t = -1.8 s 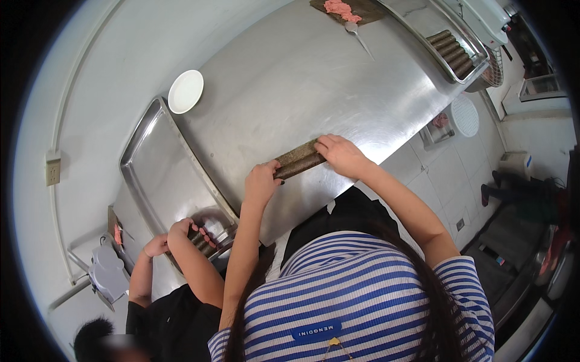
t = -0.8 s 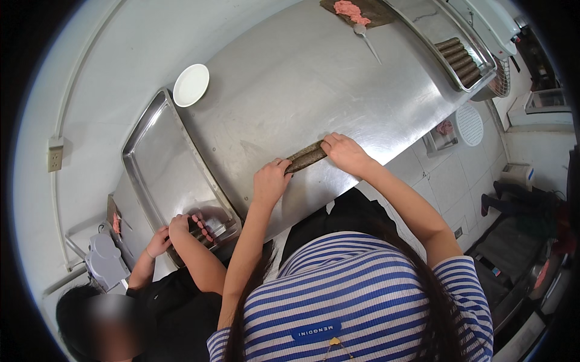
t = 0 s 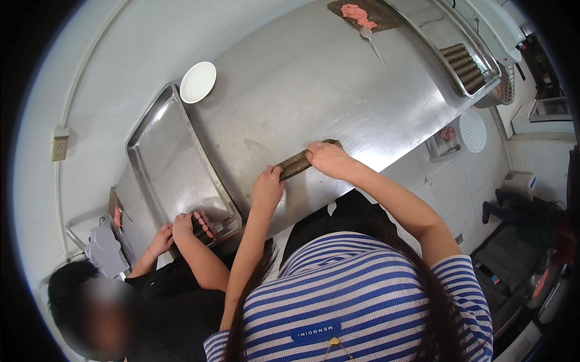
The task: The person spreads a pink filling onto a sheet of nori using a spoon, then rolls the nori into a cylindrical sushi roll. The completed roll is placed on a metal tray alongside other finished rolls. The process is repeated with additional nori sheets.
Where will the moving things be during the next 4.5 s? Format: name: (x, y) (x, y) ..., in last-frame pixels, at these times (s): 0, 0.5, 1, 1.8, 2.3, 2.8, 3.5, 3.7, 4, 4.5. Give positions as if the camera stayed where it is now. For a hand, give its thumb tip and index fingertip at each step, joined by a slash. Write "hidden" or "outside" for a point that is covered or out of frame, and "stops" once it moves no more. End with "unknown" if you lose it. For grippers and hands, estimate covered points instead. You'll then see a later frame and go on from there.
nori roll with pink filling: (302, 161) (308, 158) (298, 165) (301, 162) (308, 163) (308, 162) (308, 161) (301, 167) (277, 163) (261, 156)
left hand: (283, 182)/(280, 171) (283, 184)/(279, 170) (279, 188)/(276, 175) (298, 194)/(285, 183) (326, 182)/(304, 171) unknown
right hand: (316, 161)/(315, 157) (344, 146)/(339, 142) (316, 170)/(304, 160) (325, 163)/(313, 153) (247, 82)/(226, 77) (224, 79)/(205, 83) (312, 150)/(291, 159) (324, 163)/(302, 155) (297, 165)/(279, 154) (213, 89)/(206, 77)

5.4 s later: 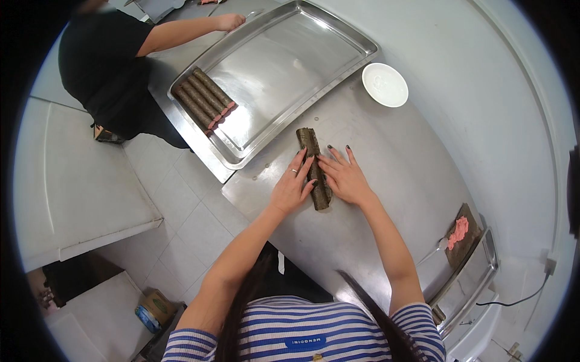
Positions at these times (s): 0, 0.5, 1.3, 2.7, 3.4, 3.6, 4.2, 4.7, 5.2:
nori roll with pink filling: (314, 168) (314, 168) (313, 168) (316, 167) (314, 168) (314, 168) (313, 169) (321, 197) (328, 205)
right hand: (326, 178)/(320, 163) (375, 100)/(383, 97) (340, 216)/(336, 199) (385, 97)/(391, 92) (341, 222)/(337, 204) (334, 201)/(329, 184) (323, 162)/(328, 147) (332, 213)/(329, 199) (320, 210)/(321, 203)

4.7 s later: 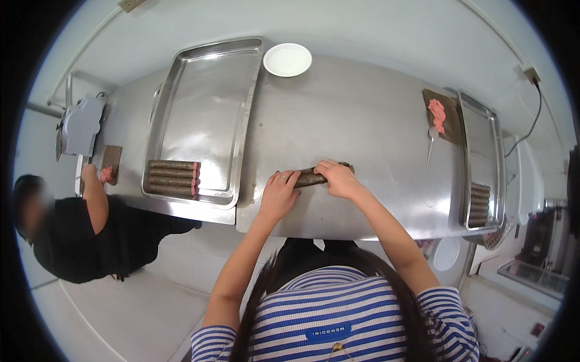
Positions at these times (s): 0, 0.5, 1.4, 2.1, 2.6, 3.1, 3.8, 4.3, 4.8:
left hand: (297, 191)/(299, 172) (301, 193)/(301, 182) (294, 202)/(290, 191) (296, 202)/(295, 190) (296, 201)/(294, 188) (302, 197)/(301, 179) (301, 194)/(299, 183) (301, 192)/(299, 175) (296, 191)/(296, 179)
right hand: (329, 182)/(318, 174) (318, 186)/(315, 181) (316, 189)/(313, 185) (314, 189)/(312, 185) (338, 177)/(336, 173) (318, 189)/(315, 183) (344, 172)/(340, 169) (320, 184)/(314, 179) (334, 173)/(332, 168)

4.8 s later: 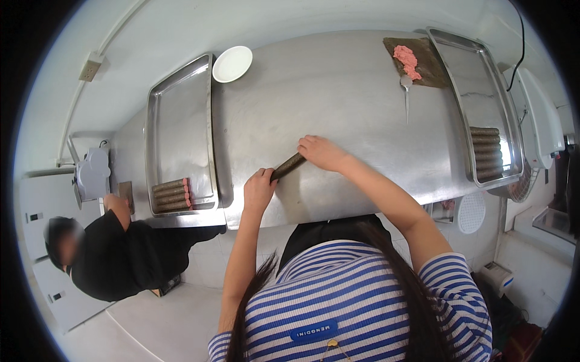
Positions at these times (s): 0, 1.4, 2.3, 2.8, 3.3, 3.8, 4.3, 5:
nori roll with pink filling: (290, 165) (285, 174) (284, 175) (284, 176) (284, 176) (300, 169) (301, 167) (290, 175)
metal spoon: (406, 96) (352, 152) (338, 144) (322, 134) (304, 123) (233, 181) (236, 186) (283, 110)
left hand: (275, 181)/(272, 171) (301, 172)/(299, 160) (304, 171)/(302, 161) (308, 170)/(305, 159) (313, 171)/(306, 158) (305, 176)/(295, 166) (308, 175)/(297, 165) (284, 189)/(276, 175)
right hand: (307, 155)/(304, 150) (349, 155)/(348, 154) (333, 152)/(336, 148) (329, 159)/(332, 152) (329, 118)/(323, 118) (240, 152)/(242, 162) (239, 168)/(242, 165) (317, 111)/(305, 105)

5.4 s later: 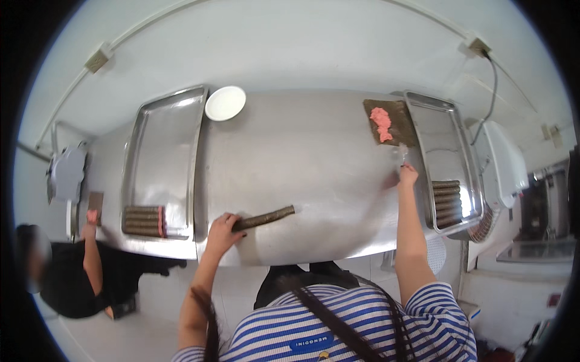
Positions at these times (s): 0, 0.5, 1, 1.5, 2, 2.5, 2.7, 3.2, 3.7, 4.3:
right hand: (398, 166)/(401, 160) (313, 196)/(309, 183) (280, 217)/(277, 211) (270, 221)/(266, 213) (259, 224)/(257, 219) (292, 212)/(288, 203) (278, 220)/(271, 209) (274, 226)/(266, 221) (284, 217)/(283, 213) (263, 223)/(262, 222)

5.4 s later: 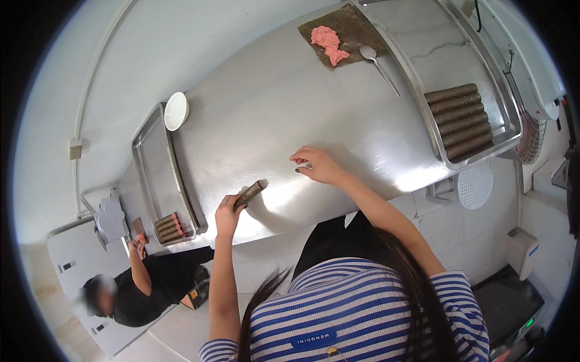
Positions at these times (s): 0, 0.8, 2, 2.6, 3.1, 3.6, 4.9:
nori roll with pink filling: (246, 195) (247, 204) (441, 82) (430, 90) (428, 90) (424, 91) (439, 88)
left hand: (245, 206)/(239, 196) (246, 215)/(237, 200) (429, 90)/(428, 78) (420, 96)/(420, 85) (412, 94)/(417, 87) (405, 95)/(408, 88) (426, 89)/(429, 84)
right hand: (299, 168)/(293, 160) (259, 199)/(254, 193) (460, 89)/(451, 79) (447, 92)/(435, 85) (438, 94)/(428, 86) (436, 93)/(427, 86) (450, 83)/(443, 81)

